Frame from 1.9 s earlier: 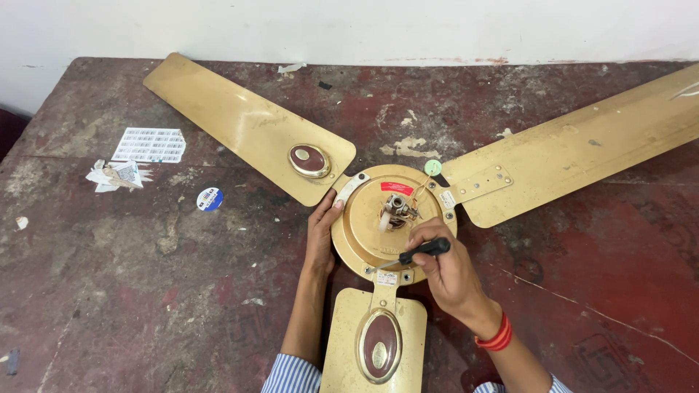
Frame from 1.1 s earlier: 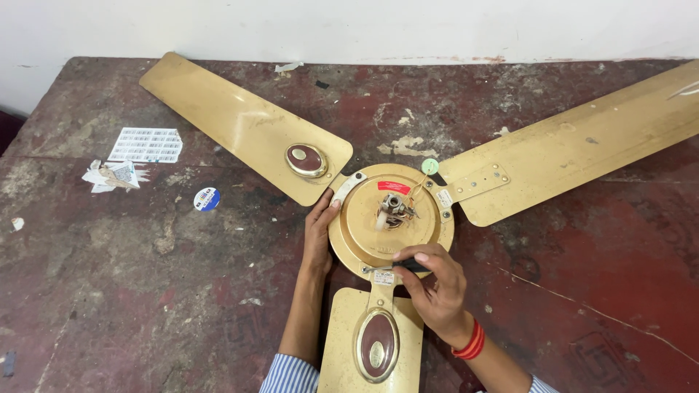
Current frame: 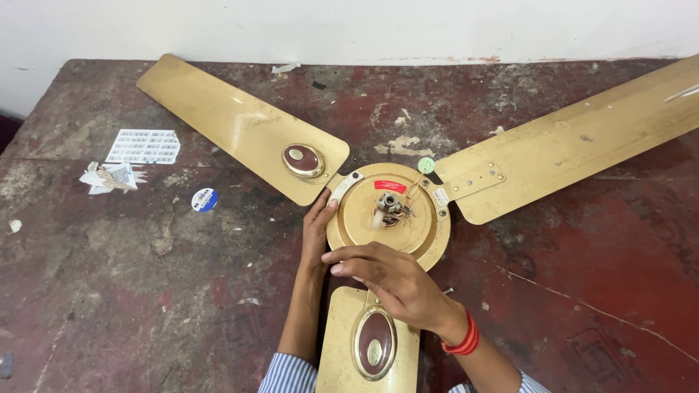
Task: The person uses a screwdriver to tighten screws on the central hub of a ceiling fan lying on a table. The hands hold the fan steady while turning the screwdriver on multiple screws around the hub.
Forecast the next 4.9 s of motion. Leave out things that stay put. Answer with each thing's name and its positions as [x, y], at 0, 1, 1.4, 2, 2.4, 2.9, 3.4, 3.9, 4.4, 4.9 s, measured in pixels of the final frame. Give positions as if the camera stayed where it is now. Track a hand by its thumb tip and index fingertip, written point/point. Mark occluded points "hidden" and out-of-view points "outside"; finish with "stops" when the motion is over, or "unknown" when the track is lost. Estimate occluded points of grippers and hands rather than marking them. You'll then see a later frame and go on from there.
black-handled screwdriver: [358, 275] [378, 257] [377, 247] [391, 273] [391, 275] [410, 264] [403, 275] [412, 273] [406, 285] [399, 287]
right hand: [364, 276]/[341, 265] [384, 260]/[374, 248] [372, 254]/[373, 234] [388, 279]/[403, 255] [403, 291]/[399, 274] [415, 267]/[429, 244] [401, 282]/[420, 262] [414, 280]/[431, 260] [402, 297]/[423, 274] [398, 306]/[418, 283]

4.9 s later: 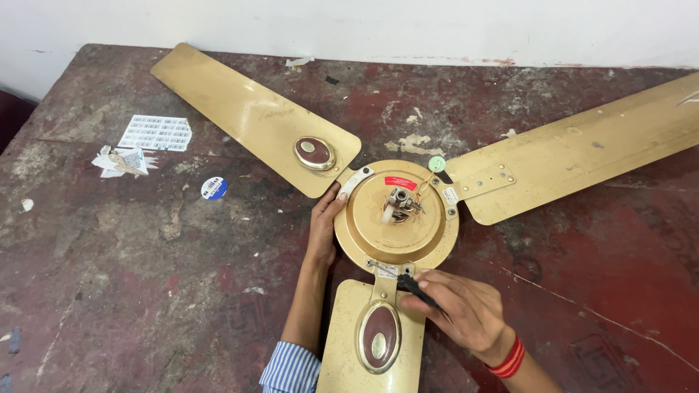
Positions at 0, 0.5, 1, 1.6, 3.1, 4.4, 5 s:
black-handled screwdriver: [407, 283] [396, 284] [387, 280] [402, 266] [390, 260] [391, 256] [382, 255]
right hand: [405, 301]/[426, 279] [391, 307]/[408, 283] [390, 303]/[387, 288] [398, 273]/[411, 249] [440, 262]/[420, 271] [443, 247]/[425, 252] [427, 227]/[412, 248]

